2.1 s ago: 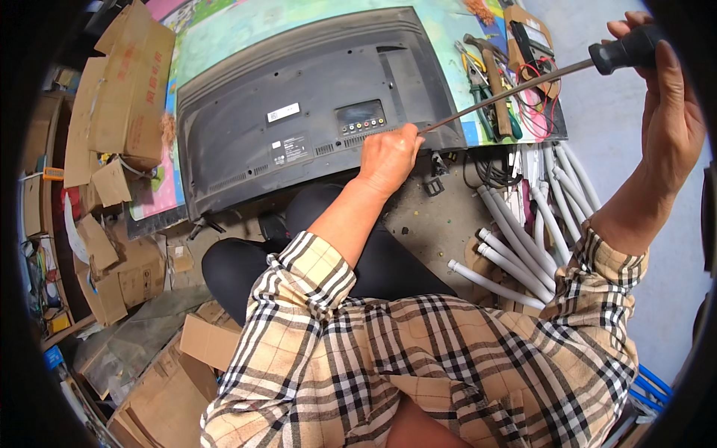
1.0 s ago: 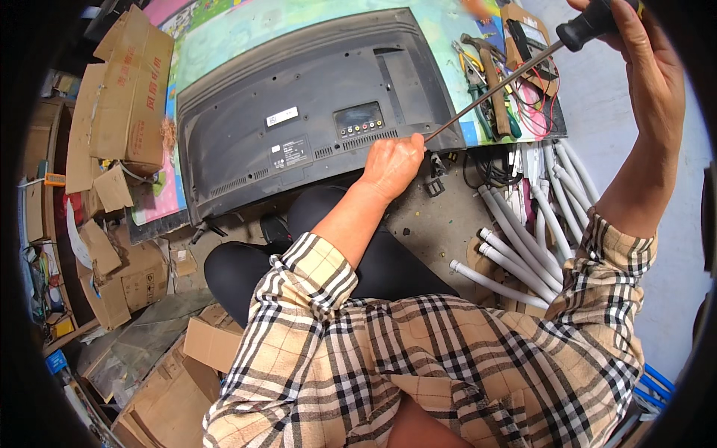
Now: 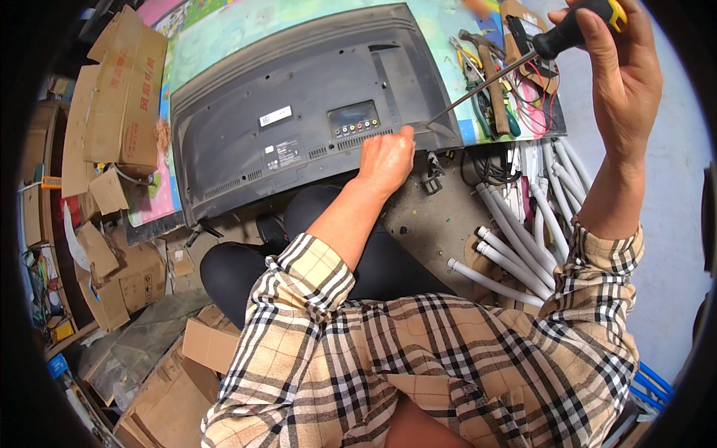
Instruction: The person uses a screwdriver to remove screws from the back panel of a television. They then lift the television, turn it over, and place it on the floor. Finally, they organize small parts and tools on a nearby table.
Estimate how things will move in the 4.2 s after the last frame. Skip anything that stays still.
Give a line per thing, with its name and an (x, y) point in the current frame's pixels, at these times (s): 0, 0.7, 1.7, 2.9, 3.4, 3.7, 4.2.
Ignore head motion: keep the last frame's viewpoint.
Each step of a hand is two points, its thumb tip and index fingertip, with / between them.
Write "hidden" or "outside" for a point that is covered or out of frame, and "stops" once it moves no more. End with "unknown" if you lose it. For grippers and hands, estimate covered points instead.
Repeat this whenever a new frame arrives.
long screwdriver with black and yellow handle: (518, 64) (491, 69) (502, 39) (519, 53) (523, 41) (521, 44) (499, 42)
left hand: (412, 144)/(405, 139) (379, 114)/(391, 108) (243, 142)/(249, 137) (229, 127)/(232, 122) (228, 127)/(232, 126) (232, 129)/(238, 131) (227, 138)/(231, 134)
right hand: (582, 10)/outside (533, 14)/outside outside outside outside outside outside

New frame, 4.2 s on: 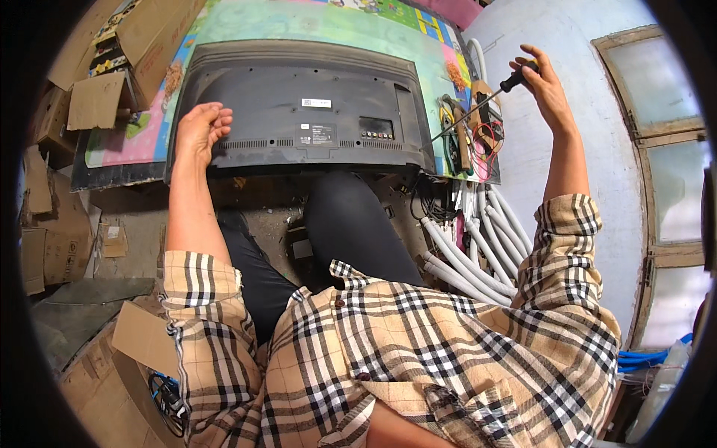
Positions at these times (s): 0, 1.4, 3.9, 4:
long screwdriver with black and yellow handle: (487, 100) (322, 23) (351, 37) (351, 36)
left hand: (217, 106)/(221, 105) (224, 152)/(212, 155) (217, 138)/(207, 146) (215, 139)/(206, 149)
right hand: (524, 61)/(522, 49) outside outside outside

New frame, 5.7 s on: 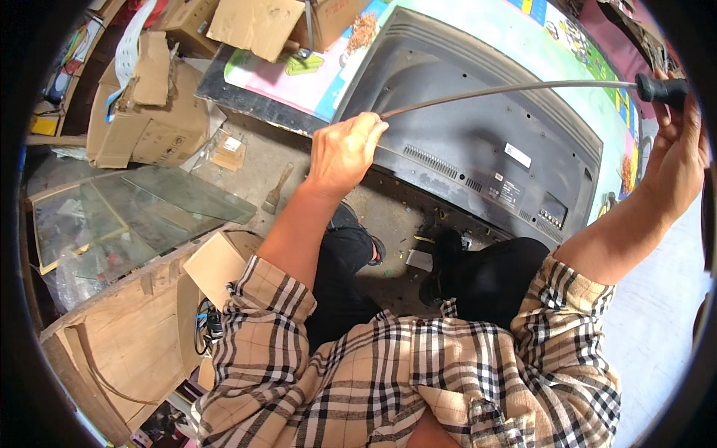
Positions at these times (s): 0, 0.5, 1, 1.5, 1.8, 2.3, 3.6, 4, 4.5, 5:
long screwdriver with black and yellow handle: (549, 84) (550, 90) (562, 91) (533, 74) (517, 55) (554, 66) (437, 48) (417, 34) (400, 38) (383, 45)

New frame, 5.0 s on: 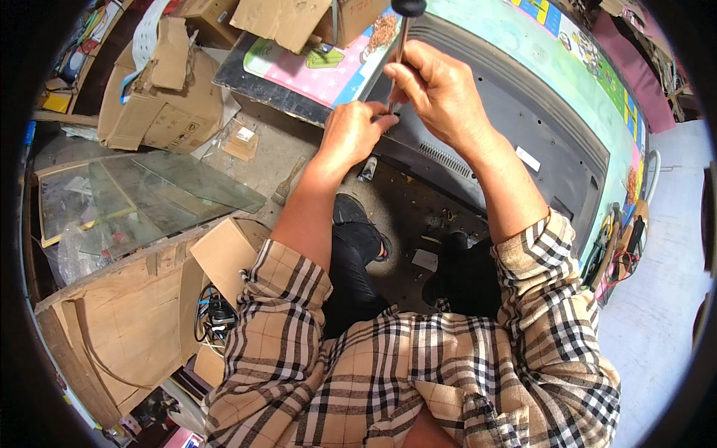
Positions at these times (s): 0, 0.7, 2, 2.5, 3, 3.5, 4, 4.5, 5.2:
long screwdriver with black and yellow handle: (401, 47) (401, 42) (405, 39) (408, 14) (407, 22) (409, 31) (408, 37) (400, 50) (408, 9)
left hand: (394, 121)/(387, 114) (396, 111)/(389, 110) (354, 99)/(366, 106) (359, 108)/(367, 112) (353, 105)/(362, 107) (355, 107)/(360, 110) (356, 106)/(365, 108) (356, 107)/(357, 110) (350, 112)/(349, 110)
right hand: (387, 72)/(395, 67) (384, 76)/(404, 73) outside outside outside outside outside outside unknown

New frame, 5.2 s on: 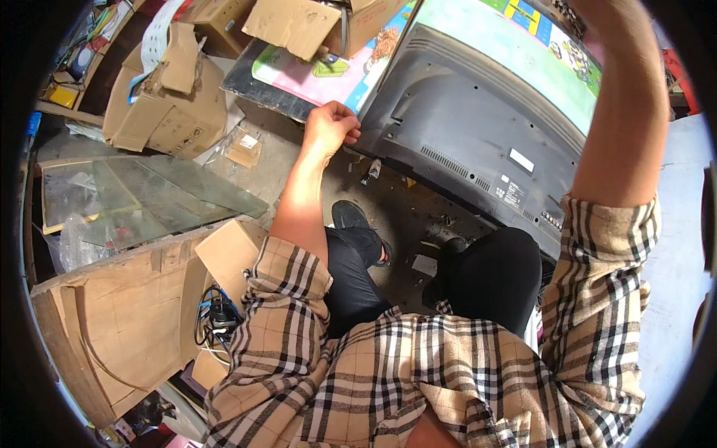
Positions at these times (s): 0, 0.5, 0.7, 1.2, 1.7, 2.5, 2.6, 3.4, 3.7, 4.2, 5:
long screwdriver with black and yellow handle: (412, 17) (519, 63) (515, 63) (512, 64) (511, 60) (514, 59) (516, 59) (407, 25) (356, 45) (332, 69) (329, 68)
left hand: (353, 120)/(352, 119) (358, 120)/(357, 106) (361, 119)/(361, 105) (364, 124)/(361, 107) (360, 120)/(357, 107) (359, 118)/(355, 105) (359, 117)/(355, 105) (356, 120)/(352, 110) (343, 135)/(346, 126) (344, 140)/(349, 133) (355, 84)/(354, 75)

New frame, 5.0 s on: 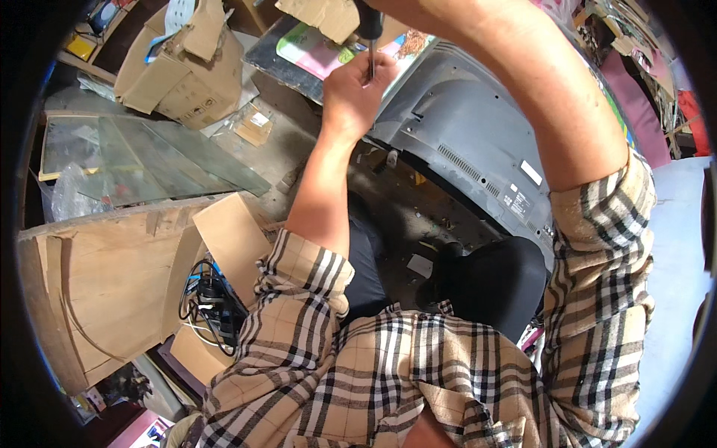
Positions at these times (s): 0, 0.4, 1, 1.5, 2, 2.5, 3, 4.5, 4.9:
long screwdriver with black and yellow handle: (371, 50) (370, 50) (373, 30) (422, 0) (386, 9) (387, 8) (363, 34) (393, 11) outside
left hand: (389, 72)/(388, 63) (385, 37)/(389, 41) (406, 18)/(393, 19) (416, 13)/(389, 3) (409, 14)/(387, 16) (404, 16)/(384, 16) (381, 14)/(380, 8) (416, 24)/(403, 14) (243, 65)/(255, 51)

